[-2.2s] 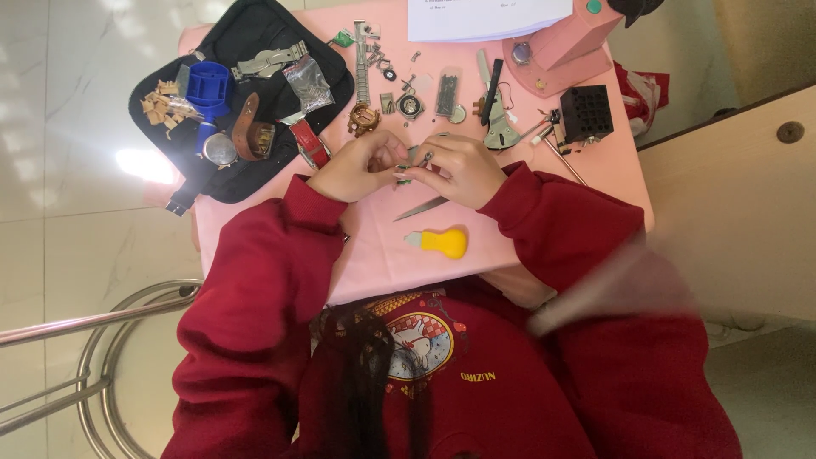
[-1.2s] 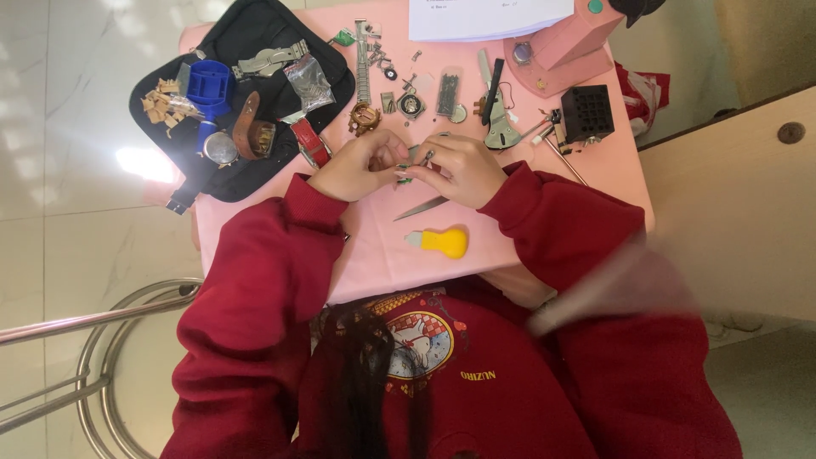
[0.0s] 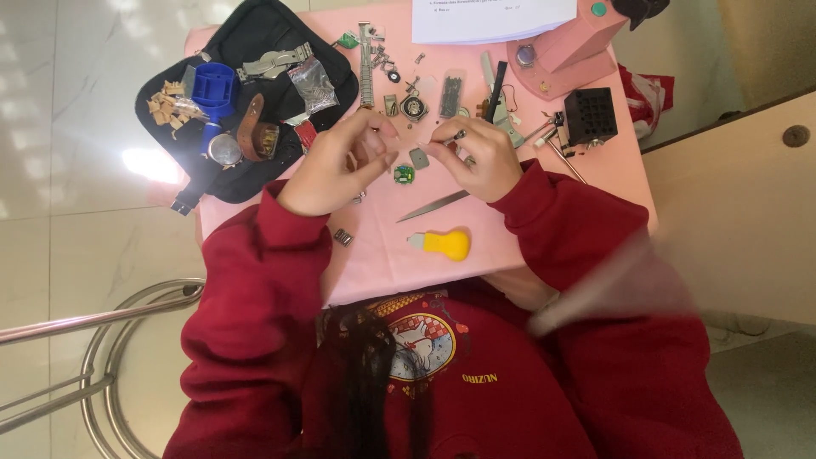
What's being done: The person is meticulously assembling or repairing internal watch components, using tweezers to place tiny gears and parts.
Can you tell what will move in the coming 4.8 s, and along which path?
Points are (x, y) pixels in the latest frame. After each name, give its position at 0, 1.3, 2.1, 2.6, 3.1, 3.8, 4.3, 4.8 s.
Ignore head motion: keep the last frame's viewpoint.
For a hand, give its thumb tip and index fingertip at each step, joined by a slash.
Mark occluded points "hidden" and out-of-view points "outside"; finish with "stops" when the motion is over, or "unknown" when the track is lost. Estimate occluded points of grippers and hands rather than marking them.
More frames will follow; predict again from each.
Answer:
small silver watch band link piece: (343, 237) (343, 237) (344, 242) (390, 187) (407, 175) (328, 104) (300, 80) (295, 84)
tiny metal pin: (422, 147) (413, 168) (412, 156) (422, 147) (434, 153) (444, 117) (495, 80) hidden
left hand: (386, 162)/(395, 135) (361, 220)/(358, 185) (349, 250)/(336, 236) (397, 194)/(393, 183) (425, 182)/(422, 173) (334, 100)/(322, 91) (311, 87)/(287, 80) (306, 87)/(289, 94)
right hand: (428, 142)/(432, 145) (413, 170)/(428, 167) (419, 159)/(417, 150) (426, 148)/(422, 141) (438, 135)/(437, 136) (454, 112)/(456, 116) (502, 75)/(526, 100) (442, 113)/(442, 100)

